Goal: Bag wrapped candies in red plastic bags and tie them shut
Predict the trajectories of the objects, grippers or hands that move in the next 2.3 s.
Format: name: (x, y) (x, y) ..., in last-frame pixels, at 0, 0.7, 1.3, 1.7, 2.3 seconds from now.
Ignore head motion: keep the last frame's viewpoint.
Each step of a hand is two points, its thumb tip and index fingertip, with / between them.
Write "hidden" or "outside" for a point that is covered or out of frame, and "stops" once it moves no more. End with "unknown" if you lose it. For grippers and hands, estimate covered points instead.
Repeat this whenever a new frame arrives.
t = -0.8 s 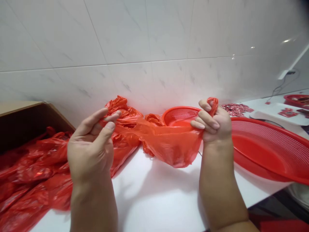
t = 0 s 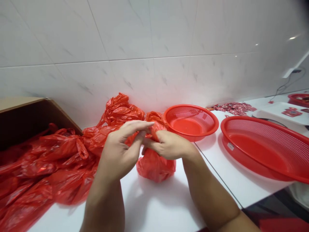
red plastic bag: (156, 161) (168, 160) (160, 160) (151, 158) (142, 145)
left hand: (143, 132)/(152, 124) (170, 153)/(167, 122) (154, 132)/(161, 130) (145, 137)/(143, 143) (119, 133)/(118, 138)
right hand: (142, 143)/(148, 152) (157, 127)/(155, 142) (160, 135)/(147, 132) (150, 134)/(142, 119) (171, 116)/(159, 110)

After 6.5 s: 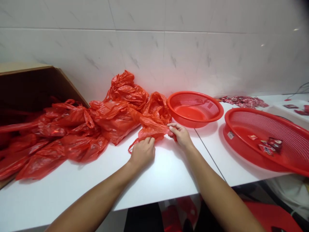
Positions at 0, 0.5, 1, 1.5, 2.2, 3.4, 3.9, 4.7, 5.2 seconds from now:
red plastic bag: (154, 130) (147, 136) (155, 139) (156, 146) (171, 165) (173, 172) (179, 170) (179, 171) (178, 172)
large red plastic basket: (269, 140) (269, 140) (269, 140) (269, 140) (269, 140) (269, 140) (271, 137) (282, 132) (262, 99)
bunch of wrapped candies: (269, 145) (269, 145) (269, 145) (269, 145) (269, 145) (269, 145) (269, 145) (259, 156) (216, 154)
red candy packet with black lettering: hidden hidden hidden hidden hidden hidden hidden (248, 151) (210, 139)
left hand: (153, 145)/(153, 146) (143, 142)/(134, 144) (144, 141)/(139, 126) (156, 159)/(152, 142) (164, 165)/(163, 168) (161, 179)/(167, 157) (159, 174)/(167, 151) (160, 173)/(168, 149) (161, 176)/(167, 149)
right hand: (168, 127)/(167, 126) (166, 140)/(169, 134) (183, 127)/(178, 133) (188, 123)/(181, 126) (187, 174)/(188, 171) (178, 180)/(179, 152) outside/(294, 170) (262, 167)/(268, 170) (227, 166)/(235, 158)

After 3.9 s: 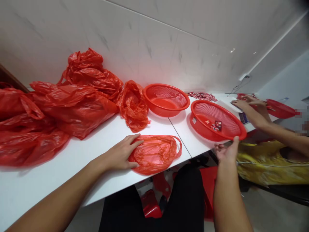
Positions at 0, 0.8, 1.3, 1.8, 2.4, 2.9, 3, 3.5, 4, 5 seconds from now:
red plastic bag: (154, 154) (154, 155) (153, 155) (151, 159) (153, 158) (150, 158) (149, 159) (150, 159) (145, 159) (145, 159)
large red plastic basket: (216, 122) (221, 117) (211, 92) (207, 91) (222, 125) (218, 123) stops
bunch of wrapped candies: (215, 125) (209, 134) (182, 131) (142, 162) stops
red candy packet with black lettering: hidden (203, 131) (179, 125) (145, 145) (145, 145) (140, 140) (138, 139) (141, 148) (146, 150) (149, 156)
left hand: (135, 163)/(143, 141) (136, 162)/(144, 138) (137, 165)/(143, 139) (139, 164)/(145, 139) (137, 155)/(146, 136) (139, 139)/(140, 138) (138, 138)/(138, 137) (142, 144)/(139, 146) (146, 150)/(146, 150) (147, 161)/(141, 163)
right hand: (235, 138)/(226, 142) (211, 143)/(214, 144) (190, 145)/(196, 138) (188, 145)/(192, 138) (215, 140)/(214, 138) (174, 146)/(175, 140) (173, 145)/(174, 140) (172, 146)/(175, 140) (148, 154)/(151, 160) (150, 155)/(153, 163)

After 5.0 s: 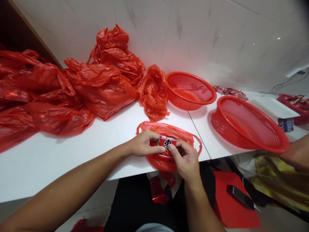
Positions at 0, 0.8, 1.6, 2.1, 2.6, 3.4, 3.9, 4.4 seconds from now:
red plastic bag: (165, 148) (167, 147) (172, 147) (200, 193) (194, 196) (181, 205) (186, 195) (187, 196)
red candy packet with black lettering: (167, 146) (161, 134) (162, 135) hidden hidden hidden hidden hidden
left hand: (166, 151)/(159, 152) (149, 124)/(142, 118) (153, 125)/(149, 116) (154, 149)/(158, 139) (159, 178)/(159, 171) (176, 199)/(187, 203) (182, 199)/(195, 191) (174, 192)/(178, 188)
right hand: (170, 146)/(171, 153) (191, 141)/(204, 131) (221, 145)/(212, 150) unknown

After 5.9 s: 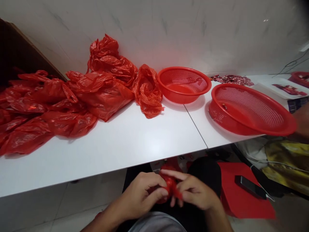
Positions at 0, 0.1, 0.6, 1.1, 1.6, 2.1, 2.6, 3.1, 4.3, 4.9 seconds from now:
red plastic bag: (167, 187) (166, 181) (149, 209) hidden hidden hidden hidden hidden hidden hidden
red plastic bag: (150, 102) (150, 102) (150, 102) (150, 102) (150, 102) (152, 108) (145, 104) (147, 105) (152, 114) (149, 119)
left hand: (167, 190)/(166, 201) (172, 197)/(169, 202) (150, 202)/(155, 194) (51, 138)/(63, 136) (155, 122)/(153, 116) (149, 117)/(148, 121) (122, 99)/(130, 102) (120, 100)/(131, 101) (142, 113)/(135, 107) (141, 118)/(142, 119)
right hand: (182, 200)/(182, 210) (164, 204)/(167, 210) (152, 211)/(150, 216) (180, 137)/(177, 139) (177, 140)/(175, 144) (151, 100)/(155, 84) (160, 98)/(161, 100) (168, 96)/(167, 88) (161, 100)/(170, 105) (146, 113)/(146, 102)

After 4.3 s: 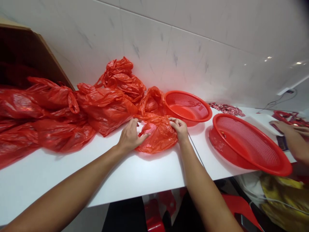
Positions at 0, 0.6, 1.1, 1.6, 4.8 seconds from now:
red plastic bag: (157, 134) (154, 139) (158, 125) (149, 131) (173, 154)
left hand: (148, 133)/(143, 125) (147, 137)/(147, 139) (134, 122)/(125, 109) (150, 135)/(148, 133) (158, 170)/(165, 146)
right hand: (170, 122)/(178, 128) (153, 133)/(154, 122) (188, 117)/(185, 123) (175, 119)/(177, 131) (226, 107)/(226, 108)

